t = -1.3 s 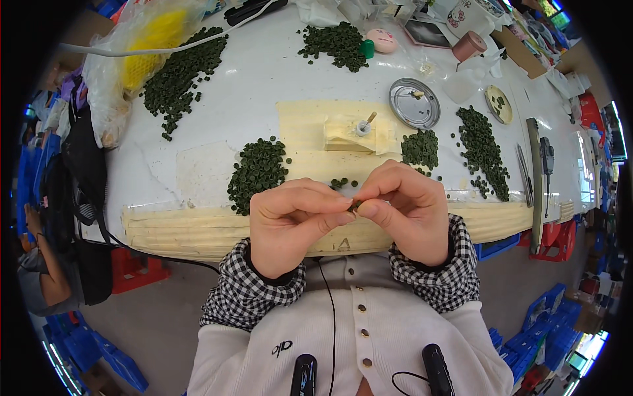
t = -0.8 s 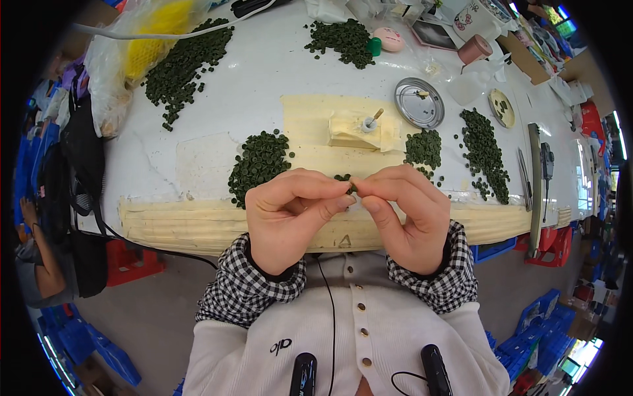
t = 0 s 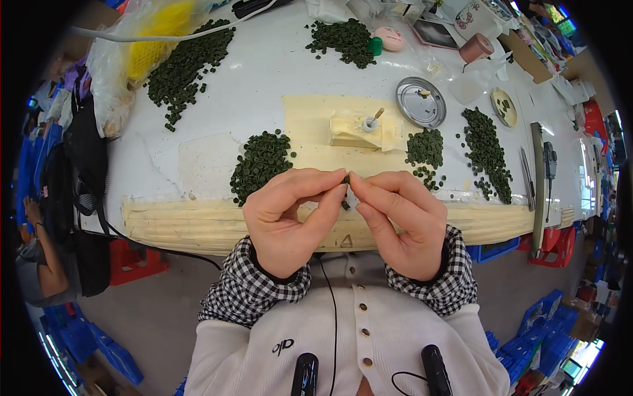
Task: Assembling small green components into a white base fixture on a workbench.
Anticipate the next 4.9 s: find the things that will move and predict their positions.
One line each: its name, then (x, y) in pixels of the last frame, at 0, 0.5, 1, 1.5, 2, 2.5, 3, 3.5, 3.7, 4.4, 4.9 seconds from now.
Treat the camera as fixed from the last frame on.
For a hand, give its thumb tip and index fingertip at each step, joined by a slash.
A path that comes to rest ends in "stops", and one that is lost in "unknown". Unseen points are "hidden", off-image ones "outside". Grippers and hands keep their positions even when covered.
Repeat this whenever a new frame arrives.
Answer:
small green component: (347, 179) (346, 180) (351, 184) (346, 186) (348, 188) (351, 191) (350, 190) (348, 191) (347, 192) (349, 191) (342, 182)
left hand: (336, 195)/(339, 174) (335, 194)/(338, 173) (339, 199)/(344, 178) (333, 196)/(336, 180) (337, 197)/(341, 181) (338, 201)/(343, 183) (337, 203)/(341, 185) (337, 203)/(340, 187) (336, 202)/(339, 186) (336, 202)/(340, 186) (333, 191)/(334, 175)
right hand: (361, 205)/(354, 177) (358, 208)/(353, 178) (367, 205)/(359, 179) (366, 211)/(358, 182) (365, 215)/(356, 186) (366, 216)/(356, 187) (366, 212)/(356, 184) (364, 216)/(354, 186) (364, 216)/(353, 186) (364, 215)/(352, 186) (390, 126)/(396, 102)

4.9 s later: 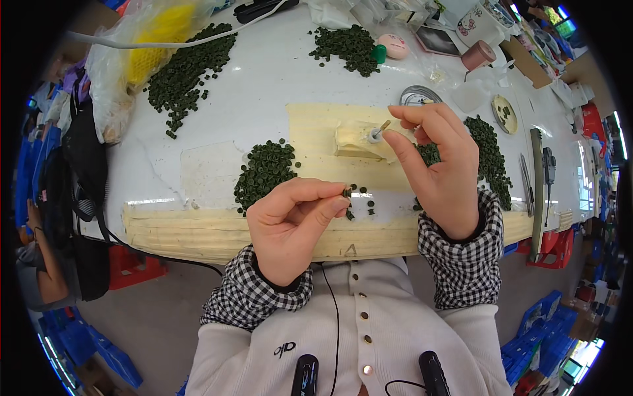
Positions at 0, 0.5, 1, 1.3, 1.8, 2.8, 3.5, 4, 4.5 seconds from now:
small green component: (347, 193) (348, 193) (348, 194) (348, 194) (343, 192) (348, 199) (402, 193) (414, 202) hidden
thin needle applicator with tan handle: (383, 128) (405, 172) (370, 185) (370, 186) (375, 126) (371, 129) stops
left hand: (338, 203)/(339, 187) (338, 206)/(340, 188) (337, 207)/(339, 189) (338, 207)/(339, 189) (334, 205)/(333, 186) (336, 210)/(343, 193) (326, 212)/(335, 201) (301, 217)/(299, 206) (338, 227)/(341, 210)
right hand: (394, 137)/(401, 114) (409, 163)/(421, 150) (377, 181)/(380, 172) (380, 180)/(383, 168) (384, 131)/(393, 120) (370, 223)/(355, 194) (406, 202)/(408, 185) (420, 204)/(427, 197) (388, 220)/(391, 212)

